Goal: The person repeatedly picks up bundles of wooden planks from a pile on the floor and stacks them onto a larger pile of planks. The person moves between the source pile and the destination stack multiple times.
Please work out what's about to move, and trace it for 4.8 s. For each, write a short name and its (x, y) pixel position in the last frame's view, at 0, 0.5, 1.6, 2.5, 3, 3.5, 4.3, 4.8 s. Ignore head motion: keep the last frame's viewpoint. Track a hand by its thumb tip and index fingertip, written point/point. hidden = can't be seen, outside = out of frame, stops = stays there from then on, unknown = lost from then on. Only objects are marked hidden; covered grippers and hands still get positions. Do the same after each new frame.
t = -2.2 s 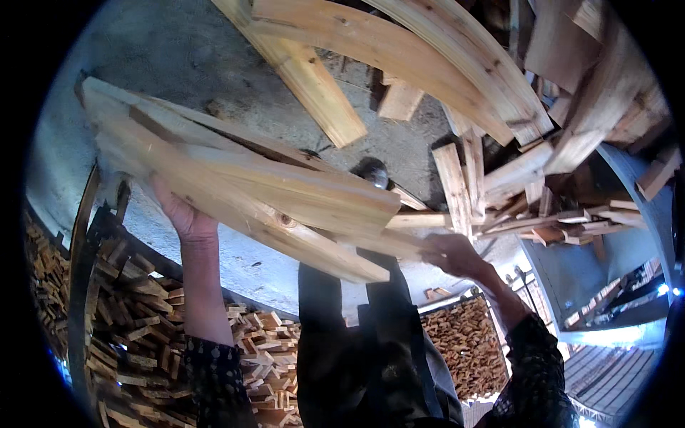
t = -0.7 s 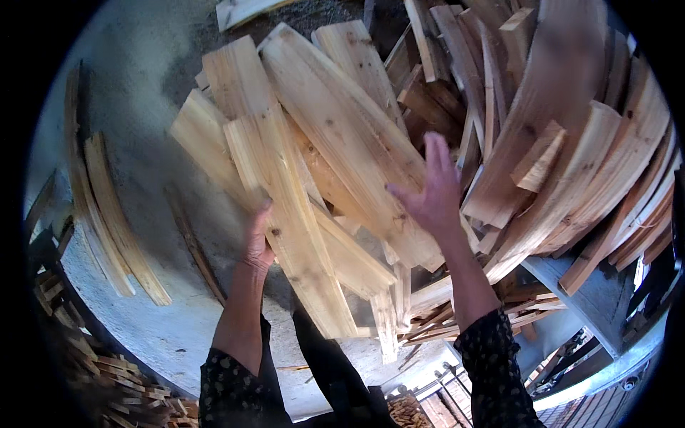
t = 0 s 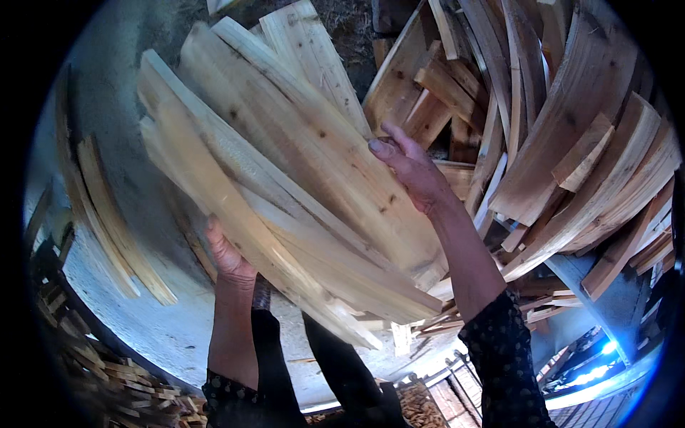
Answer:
bundle of wooden planks: (289, 193) (245, 198) (210, 181) (215, 221) hidden hidden hidden hidden
left hand: (207, 220)/(228, 191) (175, 255)/(198, 224) (170, 226)/(189, 213) (176, 275)/(205, 255) unknown
right hand: (370, 146)/(384, 130) (287, 223)/(301, 185) (264, 205)/(279, 168) (296, 255)/(307, 206) unknown

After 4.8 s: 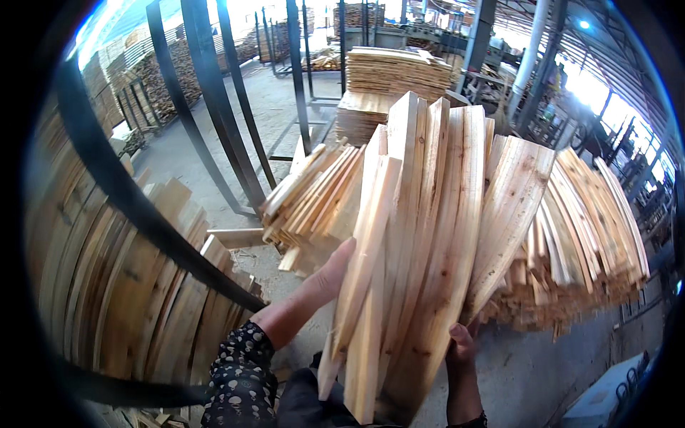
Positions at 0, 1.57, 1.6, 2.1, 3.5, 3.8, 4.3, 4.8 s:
bundle of wooden planks: (426, 251) (309, 159) (308, 159) (296, 149) (314, 152) (311, 155) (306, 152) (299, 152)
left hand: (350, 237)/(374, 243) (303, 155)/(295, 155) (299, 155)/(292, 155) (285, 201)/(282, 186) (244, 204)/(247, 207) (242, 206)/(249, 209) (242, 214)/(255, 218) (249, 234)/(255, 245)
right hand: (452, 329)/(465, 290) (304, 215)/(304, 207) (304, 215)/(304, 207) (299, 210)/(297, 200) (319, 139)/(321, 143) (321, 140)/(324, 140) (326, 130)/(331, 128) (313, 197)/(318, 189)

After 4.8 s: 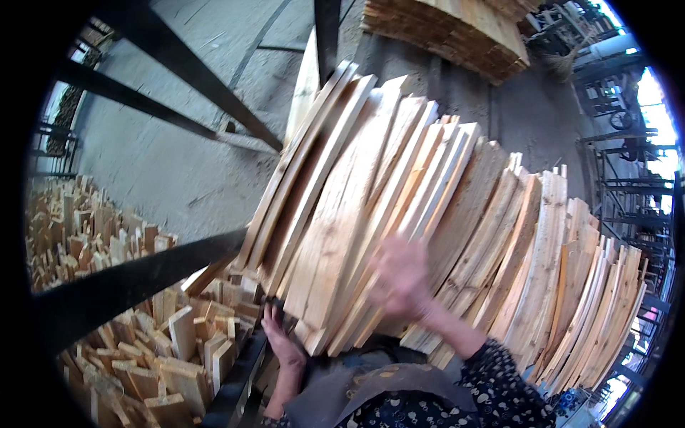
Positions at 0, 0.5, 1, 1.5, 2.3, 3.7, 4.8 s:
bundle of wooden planks: (342, 214) (357, 186) (326, 260) (489, 351) hidden hidden hidden
left hand: (263, 319)/(268, 304) (297, 280)/(317, 265) (306, 325)/(319, 320) (350, 381)/(343, 371) (210, 411)/(212, 407) (105, 337)/(105, 338) (127, 348)/(128, 349)
right hand: (367, 287)/(373, 258) (347, 284)/(352, 259) (343, 283)/(340, 277) (405, 358)/(401, 350) (211, 420)/(208, 414) (104, 327)/(109, 327) (110, 340)/(114, 341)

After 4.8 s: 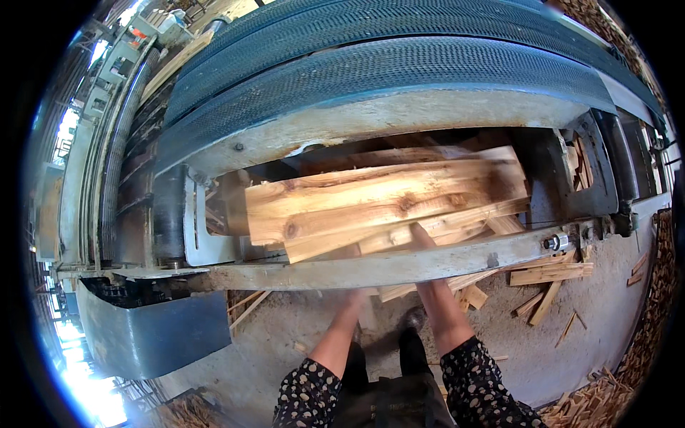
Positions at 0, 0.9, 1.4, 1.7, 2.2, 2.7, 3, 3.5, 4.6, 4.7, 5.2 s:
bundle of wooden planks: (391, 209) (227, 384) (207, 402) (204, 400) (203, 403) (205, 408) (207, 418) outside outside outside outside
left hand: (363, 267)/(360, 260) outside/(202, 427) (164, 416)/(154, 408) (169, 420)/(159, 406) (167, 417)/(159, 403) (169, 425)/(172, 412) outside/(174, 420) outside outside outside outside
right hand: (419, 224)/(406, 221) (201, 417)/(203, 412) (189, 416)/(190, 412) (185, 418)/(188, 414) (188, 416)/(190, 413) (187, 427)/(191, 423) outside outside outside outside outside

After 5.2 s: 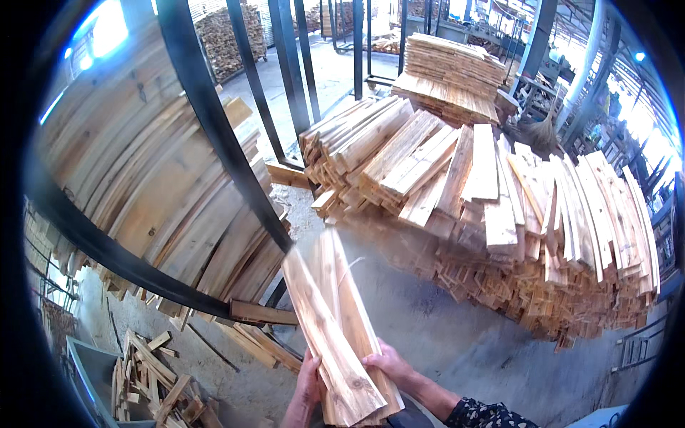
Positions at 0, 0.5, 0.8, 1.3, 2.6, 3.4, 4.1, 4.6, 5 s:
bundle of wooden planks: (337, 332) (439, 215) (440, 164) (420, 145) (390, 154) (350, 96) stops
left hand: (320, 357)/(321, 341) (406, 247)/(401, 213) (412, 171)/(407, 153) (403, 137)/(389, 135) (378, 144)/(367, 134) (338, 81)/(338, 80) (328, 88)/(335, 82) (337, 89)/(338, 79) (338, 96)/(340, 82)
right hand: (364, 359)/(361, 344) (431, 274)/(427, 257) (421, 222)/(418, 217) (419, 179)/(413, 183) (401, 158)/(402, 162) (338, 94)/(354, 92) (351, 96)/(369, 97) (350, 91)/(364, 89) (350, 96)/(362, 95)

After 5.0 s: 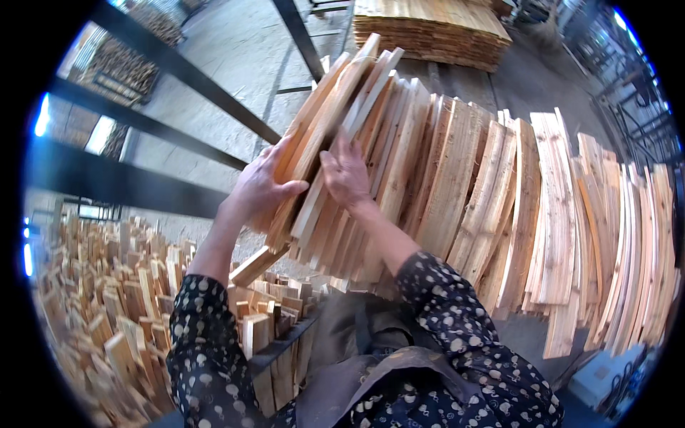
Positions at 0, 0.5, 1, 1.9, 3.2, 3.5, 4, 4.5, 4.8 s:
bundle of wooden planks: (321, 144) (312, 202) (358, 209) hidden hidden hidden hidden hidden hidden
left hand: (304, 186)/(288, 135) (330, 261)/(312, 240) (446, 417)/(438, 413) outside outside outside outside outside outside
right hand: (325, 157)/(345, 130) (363, 350)/(352, 343) (493, 347)/(488, 348) outside outside outside outside outside outside

